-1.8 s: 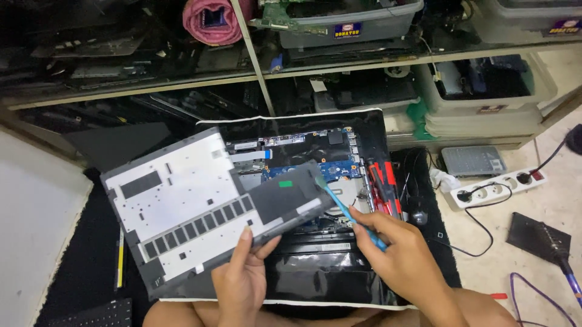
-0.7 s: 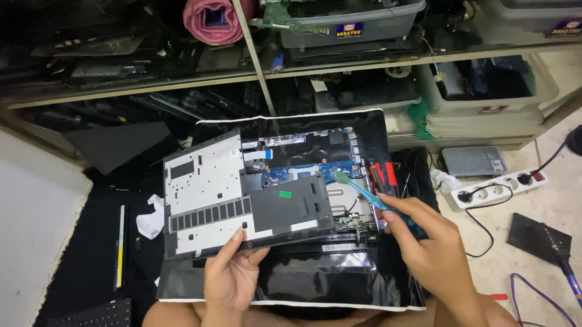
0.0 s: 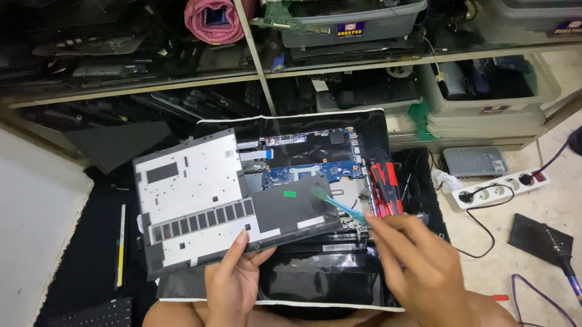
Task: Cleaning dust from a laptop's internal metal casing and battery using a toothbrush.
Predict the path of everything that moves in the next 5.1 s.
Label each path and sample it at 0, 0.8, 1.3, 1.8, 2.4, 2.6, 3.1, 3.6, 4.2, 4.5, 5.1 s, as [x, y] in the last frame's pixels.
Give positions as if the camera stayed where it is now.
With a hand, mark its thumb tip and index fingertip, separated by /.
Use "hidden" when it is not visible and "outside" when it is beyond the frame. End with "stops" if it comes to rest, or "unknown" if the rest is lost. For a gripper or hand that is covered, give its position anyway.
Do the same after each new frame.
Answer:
black and silver laptop bottom cover: [218, 205] [179, 219] [213, 202] [230, 199] [254, 166] [262, 167] [257, 175] [258, 178] [265, 184] [261, 184] [240, 183]
blue toothbrush: [356, 214] [381, 197] [379, 204] [388, 204] [376, 227] [370, 224] [384, 207] [401, 200] [360, 231] [364, 233] [385, 208]
left hand: [240, 240]/[244, 222] [241, 238]/[216, 209] [234, 239]/[238, 218] [229, 233]/[234, 211] [249, 183]/[249, 176] [252, 183]/[259, 184] [245, 191]/[249, 185] [242, 193]/[246, 192] [247, 196]/[251, 199] [245, 196]/[249, 196] [237, 210]/[234, 196]
right hand: [377, 238]/[367, 214] [400, 220]/[385, 199] [398, 221]/[388, 203] [405, 218]/[399, 201] [385, 234]/[383, 223] [376, 232]/[372, 223] [396, 219]/[392, 208] [409, 214]/[409, 199] [366, 238]/[363, 228] [370, 242]/[366, 229] [394, 221]/[394, 206]

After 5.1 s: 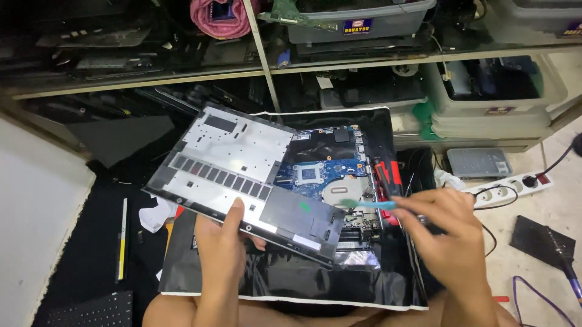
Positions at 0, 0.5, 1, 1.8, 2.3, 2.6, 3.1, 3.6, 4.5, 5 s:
black and silver laptop bottom cover: [242, 178] [242, 173] [227, 179] [224, 182] [217, 186] [203, 194] [180, 205] [182, 203] [297, 214] [295, 202]
blue toothbrush: [387, 205] [393, 187] [407, 185] [385, 207] [383, 219] [377, 206] [351, 199] [350, 208] [428, 195] [445, 199]
left hand: [238, 205]/[235, 191] [239, 209]/[230, 190] [243, 220]/[231, 198] [240, 224]/[228, 203] [263, 234]/[250, 217] [256, 230]/[238, 213] [250, 224]/[230, 212] [228, 225]/[218, 215] [247, 220]/[259, 198] [251, 231]/[236, 198]
right hand: [396, 218]/[396, 203] [399, 197]/[401, 186] [414, 198]/[419, 186] [399, 216]/[398, 201] [394, 223]/[393, 215] [389, 220]/[389, 207] [356, 221]/[357, 203] [361, 231]/[358, 210] [425, 215]/[387, 202] [403, 222]/[392, 207]

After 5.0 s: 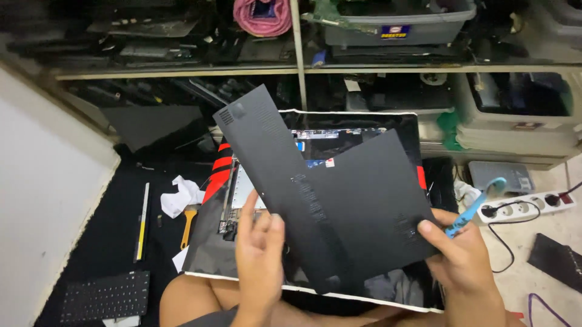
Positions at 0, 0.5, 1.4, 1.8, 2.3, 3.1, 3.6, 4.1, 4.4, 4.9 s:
black and silver laptop bottom cover: [327, 198] [285, 192] outside [18, 314] [42, 316] [104, 291] stops
blue toothbrush: [471, 210] [435, 207] [397, 232] hidden hidden [440, 179] [429, 183] [383, 228] [387, 220] [378, 222]
long laptop battery with yellow and white label: [143, 223] [143, 223] [143, 223] [143, 223] [143, 223] [150, 221] [117, 200] [307, 172] [335, 161] [344, 171]
left hand: [277, 224]/[262, 192] [272, 227]/[273, 219] [36, 304]/[45, 305] outside outside [157, 233]/[143, 242] [132, 218]/[136, 217] [264, 178]/[310, 171] [279, 162]/[337, 168] [291, 169]/[346, 175]
right hand: [426, 230]/[415, 213] [439, 228]/[435, 200] [414, 251]/[403, 233] unknown

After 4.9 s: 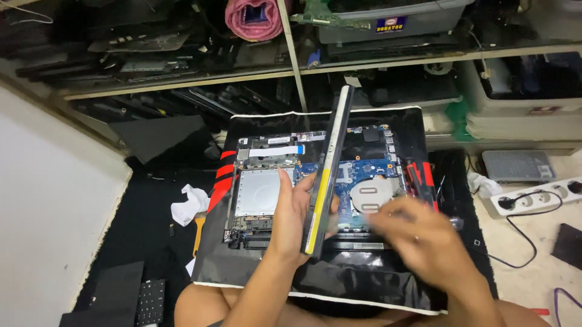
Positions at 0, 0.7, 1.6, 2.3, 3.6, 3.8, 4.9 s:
blue toothbrush: [368, 220] [400, 183] [452, 168] [364, 230] [353, 214] [372, 213] [344, 226]
long laptop battery with yellow and white label: [328, 171] [328, 208] [326, 228] [286, 159] [233, 192] [226, 194] [242, 193]
left hand: [278, 172]/[334, 174] [271, 199]/[331, 208] [273, 227]/[320, 227] [277, 183]/[300, 173] [281, 206]/[253, 177] [272, 205]/[243, 177] [294, 215]/[257, 175]
right hand: [385, 227]/[370, 212] [403, 205]/[394, 188] [458, 186]/[460, 165] [382, 246]/[368, 227] [380, 233]/[358, 213] [389, 231]/[370, 211] [369, 246]/[347, 225]

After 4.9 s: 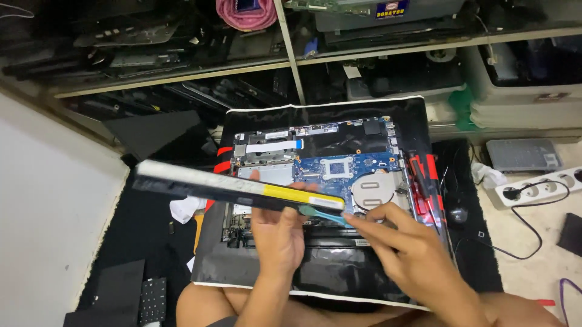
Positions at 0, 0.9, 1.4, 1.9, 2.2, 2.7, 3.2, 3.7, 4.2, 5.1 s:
blue toothbrush: [346, 221] [355, 221] [364, 214] [393, 213] [372, 219] [367, 219] [381, 234] [347, 243] [405, 189] [368, 216]
long laptop battery with yellow and white label: [239, 190] [240, 201] [235, 202] [227, 194] [221, 196] [221, 200] [246, 183] [333, 218] [334, 218] [324, 221]
left hand: [293, 211]/[254, 171] [299, 216]/[260, 177] [298, 214]/[256, 177] [275, 204]/[237, 172] [280, 206]/[238, 175] [294, 215]/[248, 177] [287, 210]/[259, 170] [309, 217]/[342, 201] [311, 218]/[333, 221] [306, 226]/[330, 211]
right hand: [371, 240]/[348, 219] [381, 244]/[351, 220] [392, 241]/[361, 215] [414, 235]/[388, 213] [401, 239]/[374, 219] [400, 239]/[372, 219] [407, 247]/[380, 228] [378, 247]/[351, 236] [418, 207]/[401, 190] [394, 222]/[374, 205]

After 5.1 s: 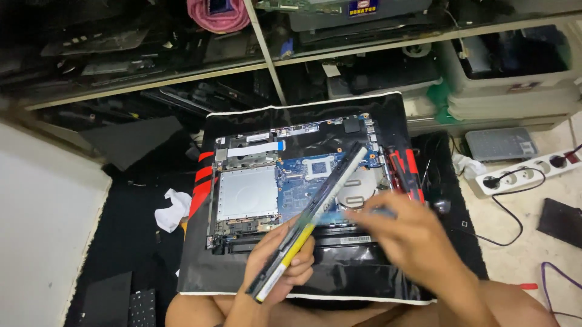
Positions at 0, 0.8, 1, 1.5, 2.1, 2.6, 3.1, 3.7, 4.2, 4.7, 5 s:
blue toothbrush: [350, 215] [378, 186] [377, 185] [398, 192] [369, 205] [394, 198] [386, 189] [430, 189] [397, 193] [334, 217] [345, 202]
long laptop battery with yellow and white label: [307, 223] [304, 232] [296, 209] [268, 196] [265, 184] [251, 182] [262, 189] [263, 220] [227, 199] [267, 217] [258, 223]
left hand: [290, 228]/[313, 212] [265, 230]/[302, 237] [224, 197]/[290, 193] [274, 201]/[271, 190] [269, 190]/[265, 179] [265, 193]/[255, 177] [258, 191]/[259, 179] [258, 227]/[246, 199] [235, 208]/[229, 197] [284, 223]/[270, 205] [282, 221]/[266, 208]
right hand: [376, 220]/[355, 204] [384, 202]/[381, 183] [380, 204]/[385, 180] [398, 206]/[404, 184] [380, 214]/[373, 200] [402, 216]/[395, 197] [393, 209]/[388, 187] [438, 207]/[442, 182] [410, 217]/[400, 198] [360, 232]/[347, 207] [369, 232]/[358, 207]

